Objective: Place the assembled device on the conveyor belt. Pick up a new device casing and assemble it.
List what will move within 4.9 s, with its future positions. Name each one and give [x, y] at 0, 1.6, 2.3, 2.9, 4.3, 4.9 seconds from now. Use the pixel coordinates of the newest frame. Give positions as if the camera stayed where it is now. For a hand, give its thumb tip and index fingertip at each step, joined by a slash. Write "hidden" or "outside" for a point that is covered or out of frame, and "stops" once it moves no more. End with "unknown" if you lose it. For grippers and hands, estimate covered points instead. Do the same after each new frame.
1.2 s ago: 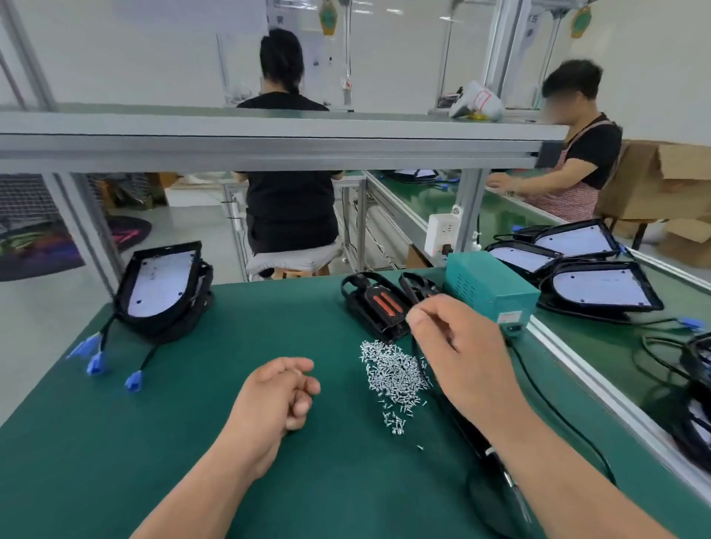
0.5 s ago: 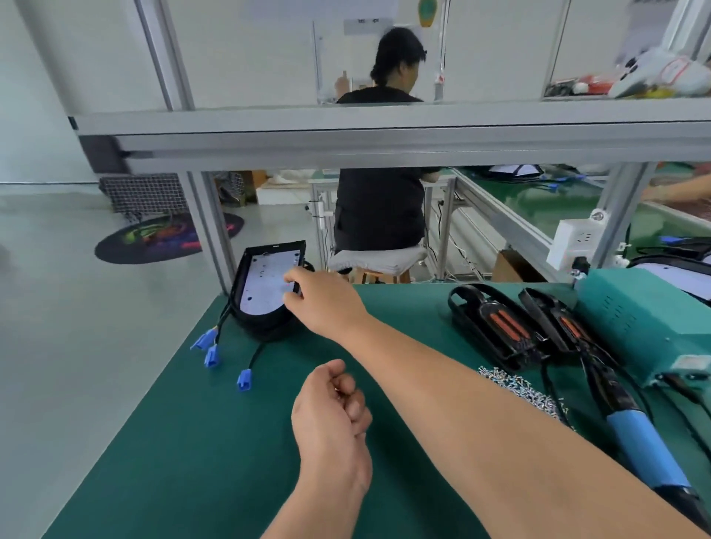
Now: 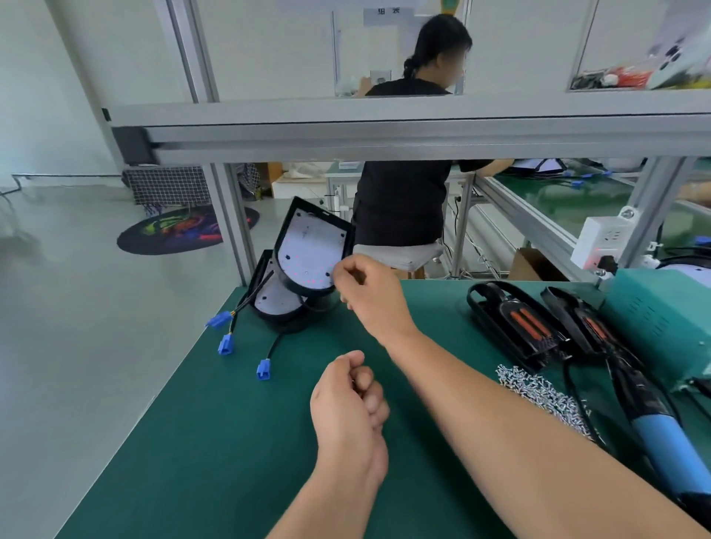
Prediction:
black casing with white LED board and cable: [312, 249] outside outside outside outside outside
black cover frame with orange reflectors: [584, 322] [584, 322] [584, 322] [573, 316] [492, 525] outside
left hand: [352, 370]/[361, 360] [419, 417]/[417, 432] [468, 492]/[441, 492] [505, 474]/[484, 481] [442, 409]/[445, 454] [472, 453]/[434, 496]
right hand: [337, 273]/[334, 281] outside/[326, 518] outside [547, 305]/[569, 308] outside outside

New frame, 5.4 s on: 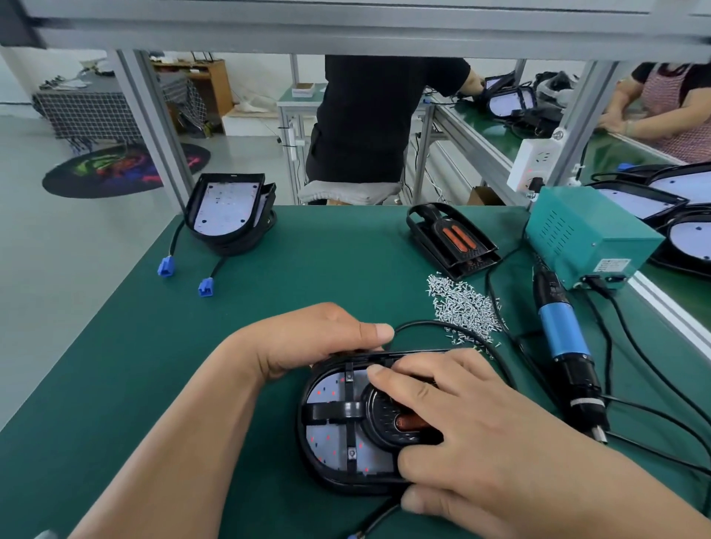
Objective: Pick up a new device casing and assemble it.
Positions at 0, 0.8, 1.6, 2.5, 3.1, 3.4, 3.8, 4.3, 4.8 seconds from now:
black casing with white LED board and cable: [372, 431] [378, 429] [391, 424] [421, 423] stops
black cover frame with orange reflectors: [387, 416] [393, 416] [400, 410] [428, 415] stops
blue and black electric screwdriver: [562, 330] [562, 330] [562, 330] [577, 328] [621, 258] [583, 242] [555, 253] [550, 258] [547, 261]
left hand: [393, 334]/[371, 374] [406, 341]/[348, 353] [405, 338]/[352, 354] [367, 324]/[390, 332] [388, 311]/[398, 318] [396, 322]/[407, 321] [408, 330]/[415, 327] [412, 333]/[420, 325] [415, 334]/[424, 328]
right hand: [395, 487]/[425, 471] [402, 469]/[436, 467] [419, 433]/[401, 379] [569, 348]/[591, 362] [626, 222]/[594, 238] [569, 205]/[563, 216] [548, 211]/[539, 220] [540, 215]/[536, 228] [538, 218]/[532, 231]

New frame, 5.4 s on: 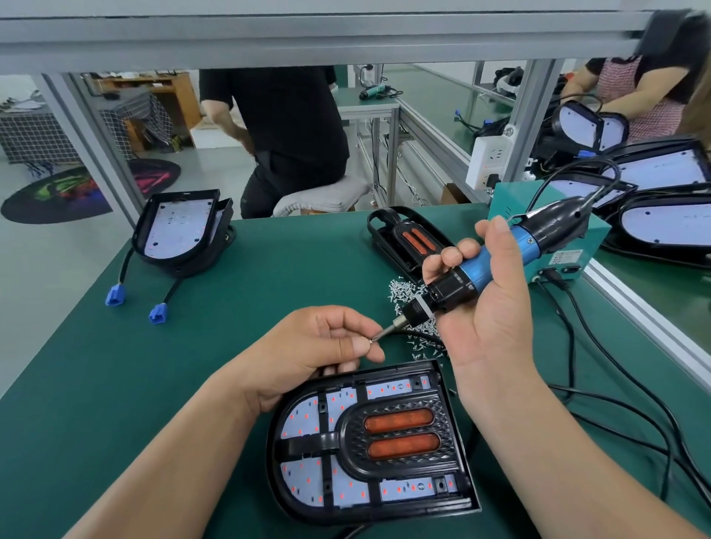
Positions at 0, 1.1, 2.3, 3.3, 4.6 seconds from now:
black casing with white LED board and cable: [371, 447] [371, 447] [369, 444] [371, 443] [387, 438]
black cover frame with orange reflectors: [378, 437] [378, 437] [377, 433] [379, 426] [391, 422]
blue and black electric screwdriver: [492, 262] [491, 264] [522, 253] [459, 259] [509, 262]
small silver screw: [370, 341] [371, 340] [417, 382] hidden hidden
left hand: [370, 345]/[380, 335] [358, 333]/[374, 339] [372, 372]/[377, 378] [374, 378]/[367, 393] [356, 308]/[352, 325]
right hand: [484, 220]/[477, 234] [480, 231]/[470, 244] [493, 233]/[480, 216] [421, 267]/[419, 241] [494, 228]/[489, 231]

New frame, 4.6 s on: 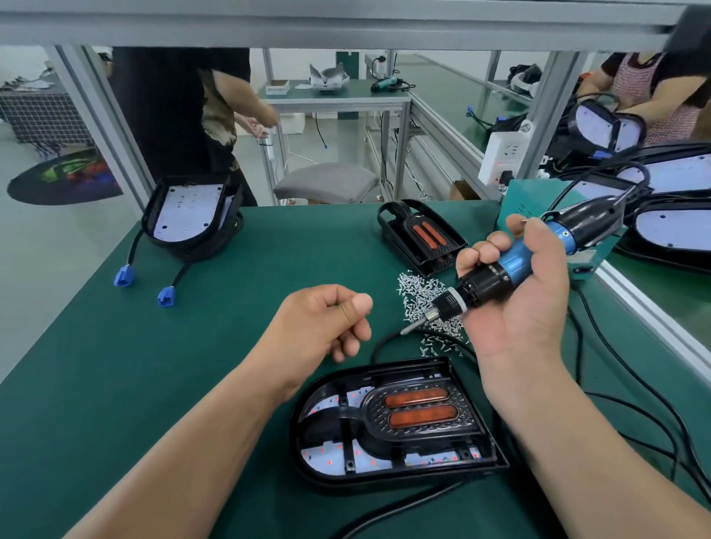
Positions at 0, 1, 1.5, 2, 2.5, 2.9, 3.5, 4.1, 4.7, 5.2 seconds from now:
black casing with white LED board and cable: [396, 428] [396, 428] [396, 428] [396, 428] [396, 428] [396, 428] [396, 428] [394, 438] [393, 445] [392, 446]
black cover frame with orange reflectors: [400, 412] [400, 412] [400, 412] [400, 412] [400, 412] [400, 412] [400, 412] [400, 423] [399, 428] [399, 428]
blue and black electric screwdriver: [527, 257] [526, 248] [523, 250] [520, 247] [518, 252] [517, 252] [508, 256] [457, 256] [437, 263] [420, 274]
small silver screw: hidden [383, 319] [382, 319] [386, 322] [383, 320] [388, 329] [377, 346] [348, 394] [342, 401] hidden
left hand: [367, 298]/[362, 315] [382, 324]/[385, 311] [384, 322]/[385, 309] [387, 329]/[389, 316] [383, 326]/[381, 316] [384, 335]/[383, 322] [345, 352]/[344, 365] [339, 375]/[348, 384] stops
right hand: [512, 222]/[506, 225] [519, 208]/[513, 212] [515, 210]/[510, 213] [513, 210]/[504, 214] [509, 218]/[504, 218] [506, 219]/[502, 221] [489, 219]/[486, 224] [416, 244]/[416, 224] [393, 258]/[394, 234] [377, 277]/[377, 246]

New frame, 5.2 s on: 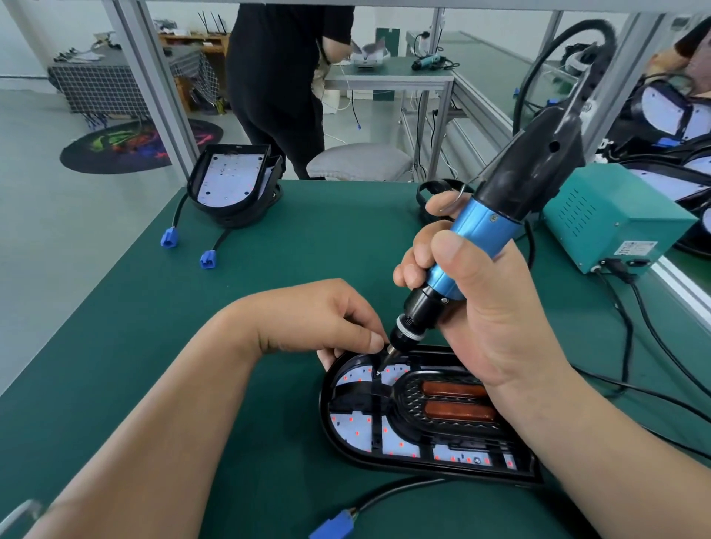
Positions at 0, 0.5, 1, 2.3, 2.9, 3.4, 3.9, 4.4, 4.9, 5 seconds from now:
blue and black electric screwdriver: [473, 244] [463, 246] [550, 218] [638, 243] [627, 242] [578, 234] [568, 202] [577, 224] stops
small silver screw: hidden hidden hidden hidden hidden hidden [416, 275] [421, 289] stops
left hand: [377, 343]/[381, 356] [378, 345]/[381, 356] [382, 347]/[387, 359] [469, 282]/[471, 286] [423, 250]/[426, 246] [398, 270]/[407, 274] [412, 285]/[416, 281] [417, 300]/[426, 289] stops
right hand: [427, 245]/[428, 215] [408, 253]/[419, 225] [507, 195]/[508, 169] [623, 210]/[624, 215] [620, 206]/[622, 212] [563, 201]/[570, 194] [558, 157]/[560, 157] [563, 182]/[567, 186] stops

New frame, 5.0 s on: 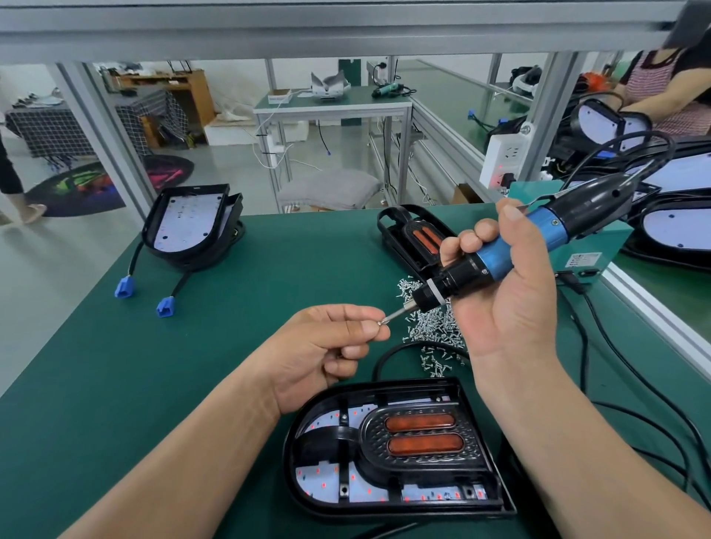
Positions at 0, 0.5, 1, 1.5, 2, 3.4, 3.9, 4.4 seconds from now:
black casing with white LED board and cable: [397, 452] [397, 452] [397, 452] [397, 452] [395, 457] [386, 433] stops
black cover frame with orange reflectors: [401, 437] [401, 437] [401, 437] [401, 437] [400, 442] [392, 419] stops
blue and black electric screwdriver: [511, 248] [508, 247] [500, 251] [515, 253] [558, 256] [575, 298] [559, 312] [549, 321]
small silver screw: [380, 325] [379, 324] [378, 329] [386, 321] [437, 389] [466, 472] [466, 483] [465, 492]
left hand: [376, 336]/[383, 323] [379, 339]/[382, 323] [375, 342]/[377, 327] [365, 335]/[383, 339] [387, 385]/[380, 391] [383, 373]/[362, 380] [387, 372]/[363, 380] [389, 372]/[365, 379]
right hand: [494, 211]/[500, 213] [487, 212]/[494, 215] [487, 216]/[483, 232] [521, 211]/[499, 230] [558, 209]/[522, 221] [558, 277]/[507, 260] [538, 301]/[479, 270] [516, 326]/[482, 301]

